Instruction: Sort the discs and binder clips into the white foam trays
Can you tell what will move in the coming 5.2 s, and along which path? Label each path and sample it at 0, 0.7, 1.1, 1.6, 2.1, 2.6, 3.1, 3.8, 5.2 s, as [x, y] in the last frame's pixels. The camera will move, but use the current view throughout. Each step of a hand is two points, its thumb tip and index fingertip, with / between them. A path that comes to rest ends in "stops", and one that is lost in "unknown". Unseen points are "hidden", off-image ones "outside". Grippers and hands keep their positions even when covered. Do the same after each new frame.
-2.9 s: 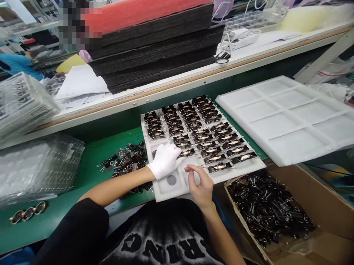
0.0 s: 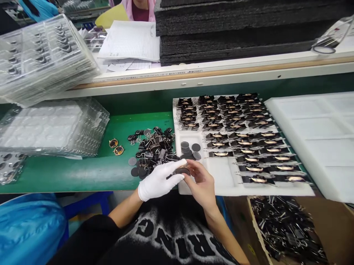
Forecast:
gold watch case: [181, 172] [185, 180] [179, 180] [187, 175] [192, 179] [189, 179] [188, 180] [169, 159] [181, 154]
dark gray disc: [183, 171] [186, 179] [180, 181] [187, 177] [192, 178] [188, 178] [188, 181] [169, 158] [182, 154]
black binder clip: hidden hidden [171, 167] [178, 170] [179, 177] [179, 177] [195, 173] [173, 156] [187, 148]
black binder clip: hidden hidden hidden hidden hidden hidden [159, 149] [159, 151] [174, 159]
left hand: [181, 176]/[187, 162] [150, 144]/[145, 154] [171, 174]/[167, 169] [173, 176]/[167, 178] [172, 181]/[164, 181] [170, 178]/[166, 177] [155, 147]/[148, 157] [153, 147]/[154, 153] [168, 165]/[165, 170]
right hand: [183, 173]/[185, 162] [183, 178]/[183, 175] [179, 182]/[177, 178] [188, 177]/[186, 173] [189, 179]/[186, 173] [186, 179]/[184, 175] [189, 179]/[187, 171] [162, 159]/[162, 154] [180, 150]/[182, 146]

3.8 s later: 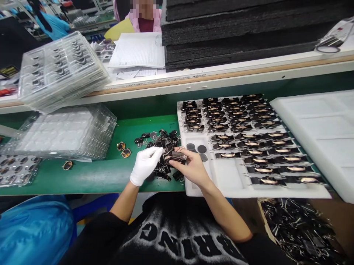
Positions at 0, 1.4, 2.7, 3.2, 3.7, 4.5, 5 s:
gold watch case: [177, 160] [189, 155] [222, 177] [231, 161] stops
gold watch case: [126, 153] [126, 153] [126, 153] [126, 153] [126, 153] [130, 155] [134, 151]
dark gray disc: [177, 159] [189, 155] hidden hidden hidden hidden hidden
black binder clip: [181, 157] [194, 148] [240, 180] [246, 162] [249, 161] hidden hidden
black binder clip: [166, 152] [181, 160] [216, 174] [227, 162] [227, 160] hidden hidden
left hand: [161, 149]/[161, 155] [176, 165]/[173, 171] [219, 178]/[219, 172] [228, 165]/[219, 160] [229, 165]/[219, 157] [131, 159]/[130, 153] [137, 155]/[129, 147]
right hand: [170, 160]/[170, 155] [188, 151]/[189, 147] [234, 182]/[233, 169] [257, 177]/[253, 169] [250, 181]/[247, 175] [200, 170]/[197, 164] [194, 166]/[188, 158]

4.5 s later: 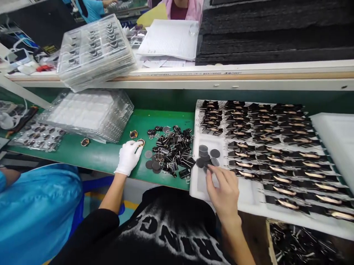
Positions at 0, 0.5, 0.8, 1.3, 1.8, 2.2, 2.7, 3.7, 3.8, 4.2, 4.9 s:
gold watch case: [141, 144] [144, 141] [144, 141] [163, 147] [185, 165] [187, 163] [193, 166] [183, 179] [185, 179] [193, 173] [205, 165]
dark gray disc: [209, 169] [202, 164] [205, 169] [179, 168] [185, 163] [187, 164] [193, 167] [183, 180] [186, 179] [194, 174] [204, 165]
black binder clip: hidden hidden hidden hidden hidden hidden hidden [186, 160] [188, 160] [193, 159] [195, 156]
left hand: [140, 147]/[140, 142] [147, 145]/[141, 136] [148, 144]/[144, 140] [160, 144]/[160, 154] [187, 164]/[191, 167] [187, 165]/[188, 167] [177, 134]/[173, 134] [188, 154]/[187, 147] [186, 153]/[187, 145] [186, 162]/[182, 166] [189, 162]/[183, 165]
right hand: [210, 173]/[208, 166] [203, 167]/[198, 159] [203, 169]/[200, 160] [182, 171]/[180, 162] [184, 170]/[186, 156] [191, 167]/[189, 162] [198, 165]/[196, 163] [185, 180]/[182, 174] [189, 178]/[187, 172] [199, 171]/[196, 166] [212, 163]/[208, 161]

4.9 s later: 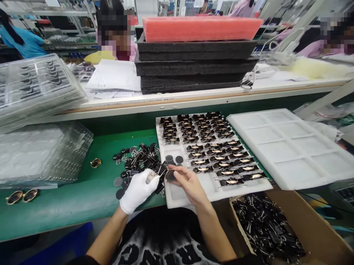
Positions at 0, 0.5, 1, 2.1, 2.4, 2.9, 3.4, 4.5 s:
gold watch case: [170, 175] [178, 174] [176, 177] [174, 186] [169, 188] [171, 194] [178, 189] [186, 196]
dark gray disc: [170, 176] [178, 175] [176, 178] [174, 186] [169, 189] [170, 194] [178, 189] hidden
black binder clip: [163, 170] [170, 181] [170, 182] [180, 191] [176, 190] [179, 193] [187, 187] hidden
black binder clip: hidden hidden hidden [149, 171] [159, 180] [162, 186] [166, 188] [182, 197]
left hand: [158, 177]/[155, 182] [162, 187]/[154, 191] [162, 188]/[157, 191] [155, 166]/[150, 175] [162, 183]/[156, 179] [163, 191]/[153, 192] [157, 189]/[146, 194] [187, 188]/[183, 199]
right hand: [175, 172]/[173, 171] [178, 171]/[177, 169] [176, 174]/[175, 172] [172, 184]/[169, 181] [167, 188]/[165, 185] [169, 195]/[166, 193] [176, 192]/[177, 190] [193, 198]/[189, 196]

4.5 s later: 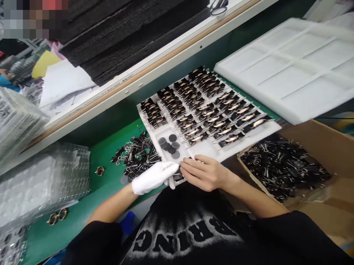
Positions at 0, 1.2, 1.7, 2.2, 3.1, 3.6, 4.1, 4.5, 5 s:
gold watch case: [180, 174] [197, 149] stops
gold watch case: [100, 171] [100, 171] [101, 174] [103, 175] [150, 165] [156, 165] [159, 170] [161, 172] [165, 172]
dark gray disc: hidden hidden hidden hidden hidden [156, 164] [159, 172] [161, 173] [165, 173]
left hand: [178, 166]/[180, 177] [180, 169]/[179, 162] [106, 170]/[99, 167] [107, 172]/[106, 169] [143, 162]/[147, 151] [155, 165]/[156, 157] [161, 169]/[153, 156] [162, 173]/[161, 168] [134, 163]/[132, 162]
right hand: [187, 174]/[184, 173] [210, 152]/[215, 141] [176, 157]/[170, 149] [176, 151]/[172, 148] [159, 175]/[147, 176] [161, 168]/[160, 164] [164, 171]/[160, 170] [165, 174]/[160, 167] [167, 172]/[163, 170]

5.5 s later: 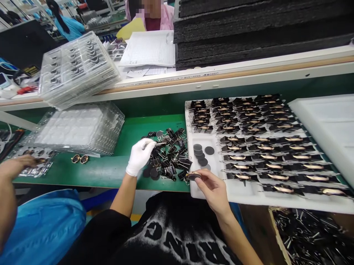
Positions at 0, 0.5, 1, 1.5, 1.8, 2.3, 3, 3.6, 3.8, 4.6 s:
gold watch case: [193, 177] [190, 177] [195, 177] [194, 170] [195, 172] [204, 168] [203, 167] [208, 174] [202, 171] [204, 172]
dark gray disc: [194, 177] [191, 178] [196, 178] [195, 171] [198, 170] [204, 168] [203, 167] [208, 174] [202, 171] [204, 172]
black binder clip: hidden hidden [167, 140] [191, 161] [189, 165] [190, 164] [194, 166] [204, 180] [197, 177] [212, 177]
black binder clip: hidden hidden hidden hidden hidden hidden hidden hidden [165, 143] [192, 165]
left hand: [153, 142]/[154, 145] [165, 147]/[162, 140] [165, 144]/[167, 141] [184, 161]/[184, 159] [187, 170]/[178, 166] [183, 163]/[174, 168] [184, 165]/[183, 169] [173, 146]/[167, 146] [176, 144]/[171, 149] [187, 167]/[178, 167]
right hand: [195, 178]/[193, 173] [193, 178]/[192, 174] [197, 177]/[196, 173] [198, 172]/[195, 168] [195, 178]/[192, 173] [205, 168]/[202, 164] [201, 171]/[202, 162] [210, 171]/[204, 170] [199, 171]/[195, 167] [199, 174]/[197, 166]

